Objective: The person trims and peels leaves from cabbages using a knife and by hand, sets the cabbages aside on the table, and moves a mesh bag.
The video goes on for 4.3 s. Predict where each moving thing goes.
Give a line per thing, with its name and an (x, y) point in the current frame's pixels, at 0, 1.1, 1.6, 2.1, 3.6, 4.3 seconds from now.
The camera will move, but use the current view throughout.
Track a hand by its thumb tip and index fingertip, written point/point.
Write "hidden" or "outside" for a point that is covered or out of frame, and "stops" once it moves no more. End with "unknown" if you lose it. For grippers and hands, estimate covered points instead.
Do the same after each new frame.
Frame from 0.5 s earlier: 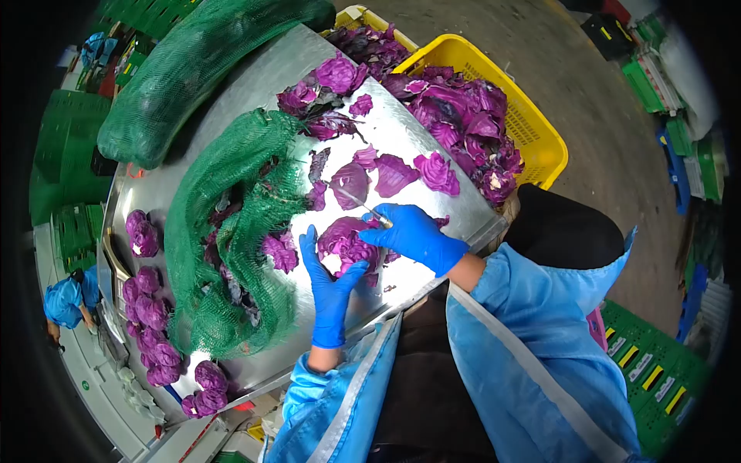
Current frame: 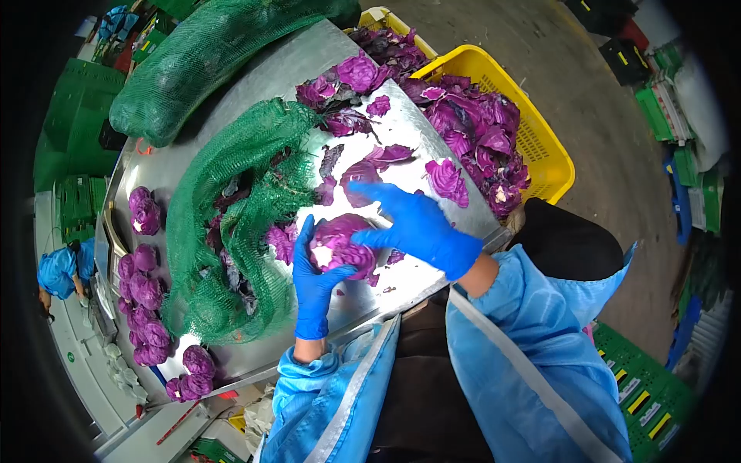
purple cabbage head: (344, 247) (315, 239) (255, 293) (212, 323) hidden hidden
curved knife: hidden (441, 163) (378, 158) (374, 180) (589, 80) (546, 55)
empty green mesh bag: (237, 220) (237, 220) (237, 220) (237, 220) (333, 123) (386, 121)
left hand: (354, 267)/(312, 220) (270, 252)/(308, 220) (244, 286)/(256, 257) (196, 325)/(194, 297) (214, 272)/(162, 262) (493, 56)/(499, 36)
right hand: (360, 238)/(361, 190) (421, 175)/(436, 135) (385, 192)/(381, 185) (378, 210)/(377, 203) (527, 87)/(529, 82) (481, 125)/(550, 22)

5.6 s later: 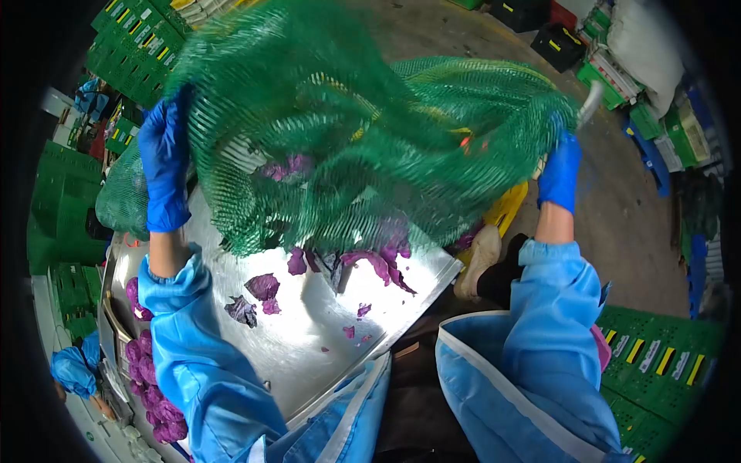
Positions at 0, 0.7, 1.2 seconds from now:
curved knife: (582, 116) (475, 94) (360, 95)
empty green mesh bag: (353, 145) (269, 168) (240, 246)
left hand: (175, 110)/(182, 93) (63, 260)/(63, 241) (107, 374)/(107, 364)
right hand: (557, 121)/(552, 116) (510, 97)/(487, 86) (358, 211)/(343, 190)

